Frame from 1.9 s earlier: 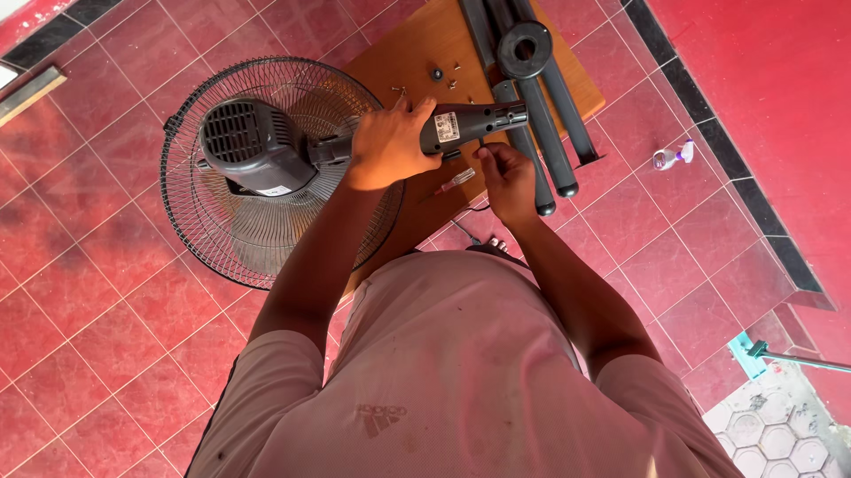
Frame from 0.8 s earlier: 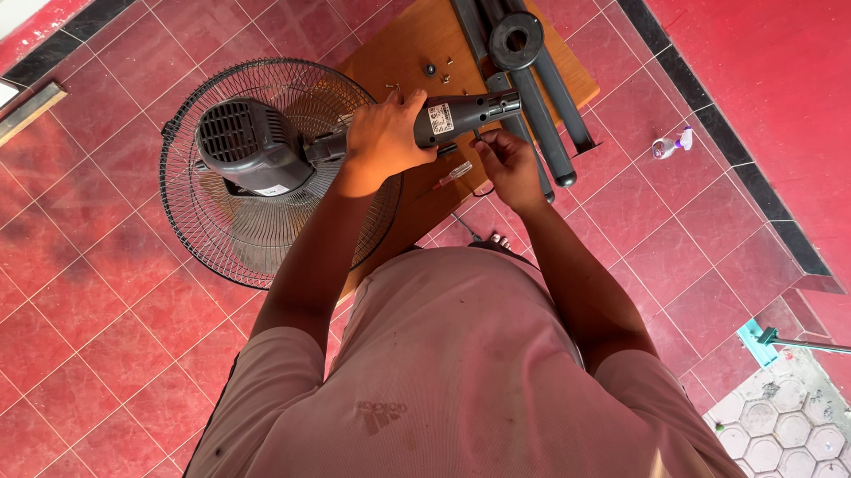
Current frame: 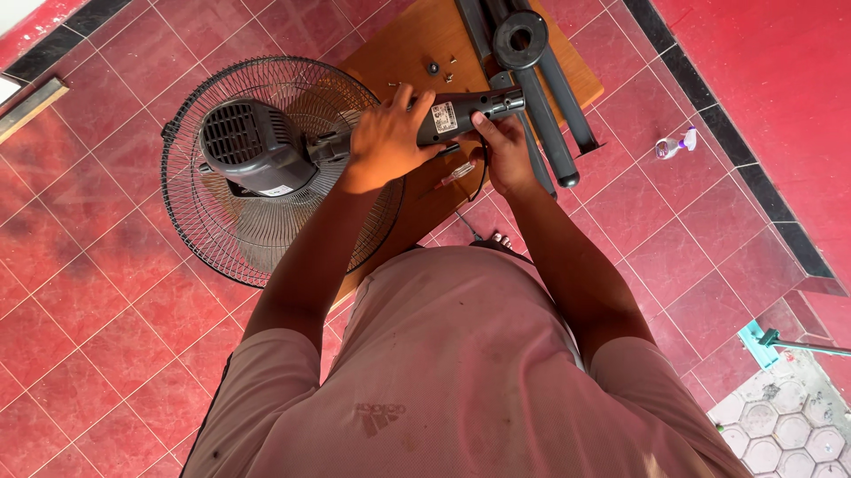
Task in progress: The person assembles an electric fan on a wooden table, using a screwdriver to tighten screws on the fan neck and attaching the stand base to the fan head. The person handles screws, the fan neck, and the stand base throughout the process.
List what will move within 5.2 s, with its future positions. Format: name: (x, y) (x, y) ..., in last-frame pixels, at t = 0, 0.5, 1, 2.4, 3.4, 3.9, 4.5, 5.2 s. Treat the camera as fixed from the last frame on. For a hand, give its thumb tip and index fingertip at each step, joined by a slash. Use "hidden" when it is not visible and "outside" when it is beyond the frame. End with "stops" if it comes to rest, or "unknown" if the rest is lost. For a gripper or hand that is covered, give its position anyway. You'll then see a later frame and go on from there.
black electric fan head with neck: (312, 153) (318, 152) (317, 151) (312, 171) (308, 162) (316, 169) stops
left hand: (442, 151)/(428, 93) (439, 151)/(430, 97) (440, 152)/(434, 93) (460, 169)/(444, 124) (463, 175)/(463, 129) (453, 184)/(441, 130) (446, 185)/(430, 137) (390, 173)/(378, 151)
right hand: (479, 114)/(475, 113) (474, 119)/(478, 113) (490, 110)/(477, 114) (489, 144)/(479, 133) (503, 146)/(490, 148) (511, 143)/(498, 157) (508, 149)/(497, 163) (495, 142)/(505, 154)

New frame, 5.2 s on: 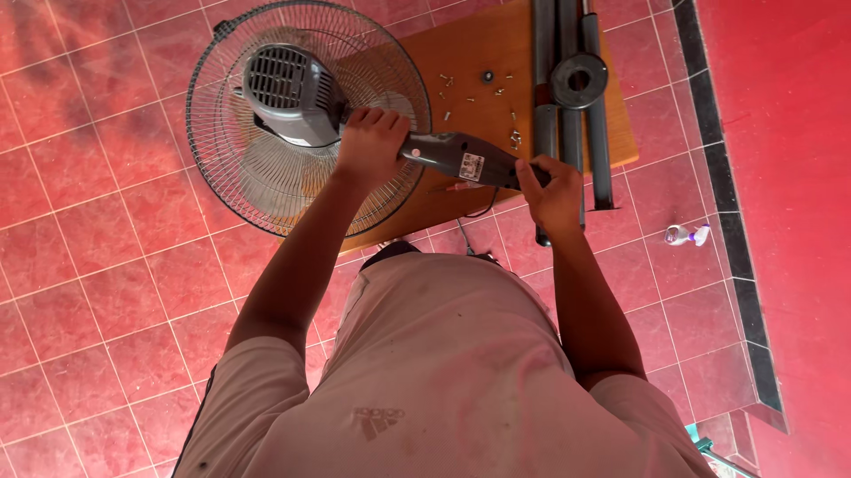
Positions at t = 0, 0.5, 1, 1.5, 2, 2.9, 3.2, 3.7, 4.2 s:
black electric fan head with neck: (338, 122) (334, 131) (339, 132) (335, 129) (329, 128) (313, 126) stops
left hand: (409, 154)/(406, 128) (406, 163)/(406, 132) (459, 200)/(468, 136) (474, 184)/(471, 143) (478, 175)/(484, 143) (501, 190)/(498, 168) (494, 189)/(493, 169) stops
right hand: (521, 160)/(526, 175) (524, 155)/(528, 181) (523, 160)/(524, 180) (539, 172)/(522, 169) (527, 172)/(516, 168) (497, 190)/(498, 177) (512, 199)/(510, 182) (497, 196)/(506, 184) (494, 194)/(500, 184)

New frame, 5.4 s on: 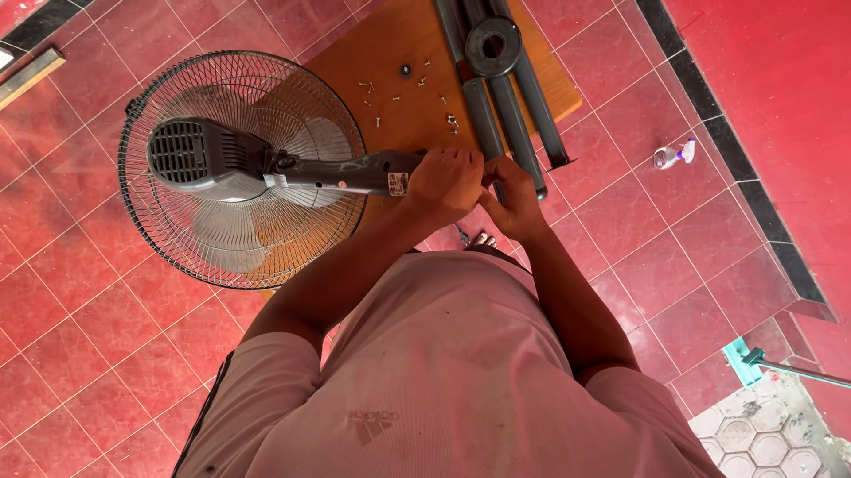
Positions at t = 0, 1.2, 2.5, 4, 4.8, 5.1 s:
black electric fan head with neck: (270, 171) (279, 177) (284, 175) (289, 180) (281, 178) (290, 179)
left hand: (476, 188)/(470, 170) (469, 182)/(457, 169) (400, 165)/(356, 182) (463, 159)/(429, 167) (438, 179)/(405, 143) (408, 177)/(374, 167)
right hand: (475, 191)/(481, 177) (478, 145)/(477, 165) (487, 147)/(487, 173) (483, 146)/(484, 169) (477, 152)/(485, 173) (476, 154)/(491, 169)

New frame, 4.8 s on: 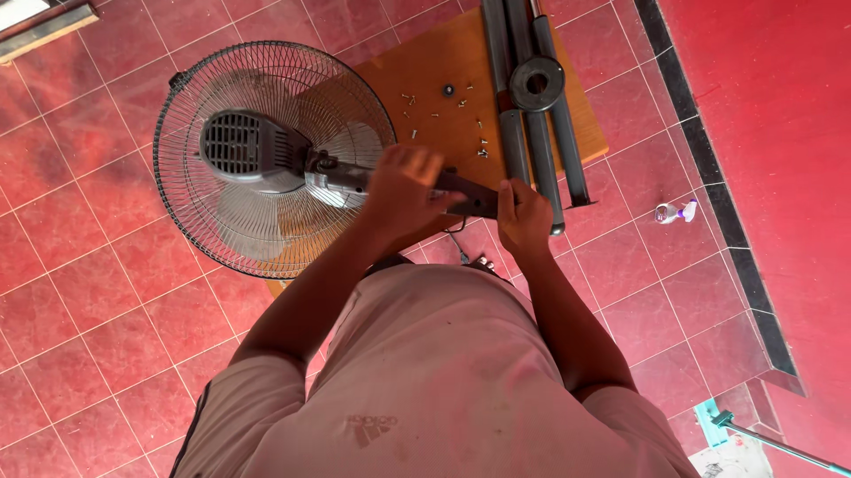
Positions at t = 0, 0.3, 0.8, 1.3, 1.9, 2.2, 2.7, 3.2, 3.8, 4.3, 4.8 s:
black electric fan head with neck: (307, 166) (314, 165) (324, 168) (329, 170) (330, 168) (331, 170) (321, 186) (301, 262) stops
small metal screw: hidden hidden hidden hidden (451, 136) (461, 148) (518, 181) (523, 268) (522, 317) (551, 327) (672, 273)
left hand: (463, 198)/(438, 157) (434, 190)/(402, 173) (434, 189)/(403, 180) (439, 183)/(409, 184) (440, 182)/(413, 181) (438, 186)/(414, 182) (453, 232)/(450, 199) (479, 297)/(480, 271) (524, 353)/(519, 329) (549, 361)/(545, 333) (674, 283)/(669, 257)
right hand: (505, 179)/(508, 200) (504, 181)/(515, 197) (471, 133)/(465, 121) (444, 147)/(432, 141) (466, 149)/(452, 138) (479, 160)/(461, 146) (522, 183)/(519, 173) (528, 265)/(521, 260) (531, 318)/(522, 314) (558, 328)/(548, 322) (683, 274)/(669, 269)

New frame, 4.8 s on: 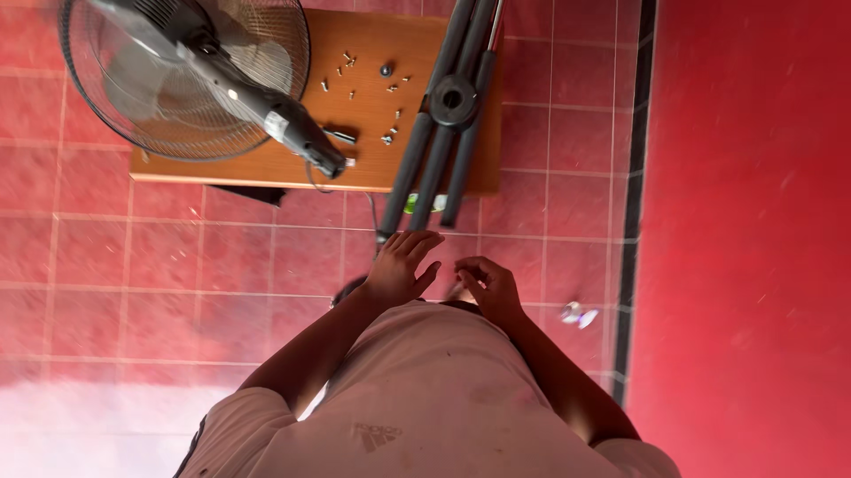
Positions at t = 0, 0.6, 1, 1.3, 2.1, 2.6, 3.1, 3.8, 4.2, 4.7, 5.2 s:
small metal screw: (457, 270) (504, 195) (445, 136) (384, 98) (347, 95) (341, 95) (343, 68) (395, 81) (406, 68) (442, 98) (419, 63)
left hand: (436, 264)/(440, 237) (501, 228)/(492, 198) (456, 188)/(439, 168) (386, 168)/(375, 162) (352, 108)/(343, 100) (348, 113)/(349, 111) (318, 100)/(314, 102) (398, 85)/(398, 90) (404, 74)/(408, 73) (439, 103)/(439, 103) (419, 74)/(421, 78)
right hand: (464, 274)/(458, 266) (509, 198)/(502, 191) (449, 136)/(442, 132) (386, 99)/(380, 93) (357, 99)/(348, 96) (347, 100)/(346, 96) (343, 68)/(338, 70) (398, 72)/(389, 74) (440, 71)/(429, 71) (457, 90)/(445, 88) (424, 53)/(418, 51)

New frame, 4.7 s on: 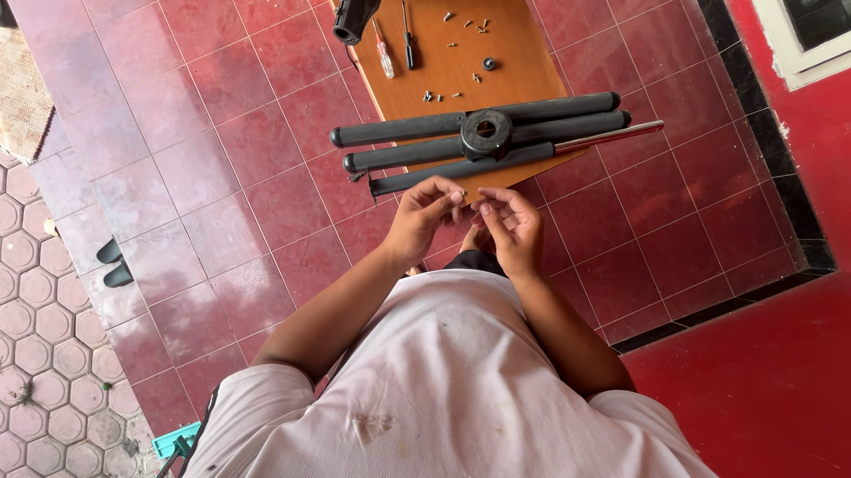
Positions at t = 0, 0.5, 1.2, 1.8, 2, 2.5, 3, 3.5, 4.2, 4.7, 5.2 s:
small metal screw: (464, 195) (498, 150) (436, 53) (432, 48) (444, 56) (479, 135) (437, 284) (411, 338) (362, 281) (359, 179) (418, 88)
small metal screw: (452, 44) (452, 44) (452, 44) (446, 36) (452, 31) (489, 113) (440, 287) (411, 352) (357, 287) (356, 174) (418, 74)
left hand: (456, 194)/(458, 195) (490, 155)/(488, 160) (443, 61)/(440, 63) (439, 50)/(433, 42) (448, 52)/(445, 53) (481, 146)/(480, 153) (438, 283)/(436, 287) (411, 332)/(415, 333) (361, 279)/(361, 279) (358, 173)/(357, 180) (416, 87)/(419, 93)
right hand: (483, 205)/(481, 193) (506, 151)/(505, 143) (466, 21)/(462, 11) (447, 47)/(447, 47) (455, 45)/(454, 41) (493, 124)/(489, 114) (445, 289)/(445, 280) (414, 351)/(419, 344) (360, 291)/(368, 283) (358, 186)/(365, 179) (414, 91)/(425, 86)

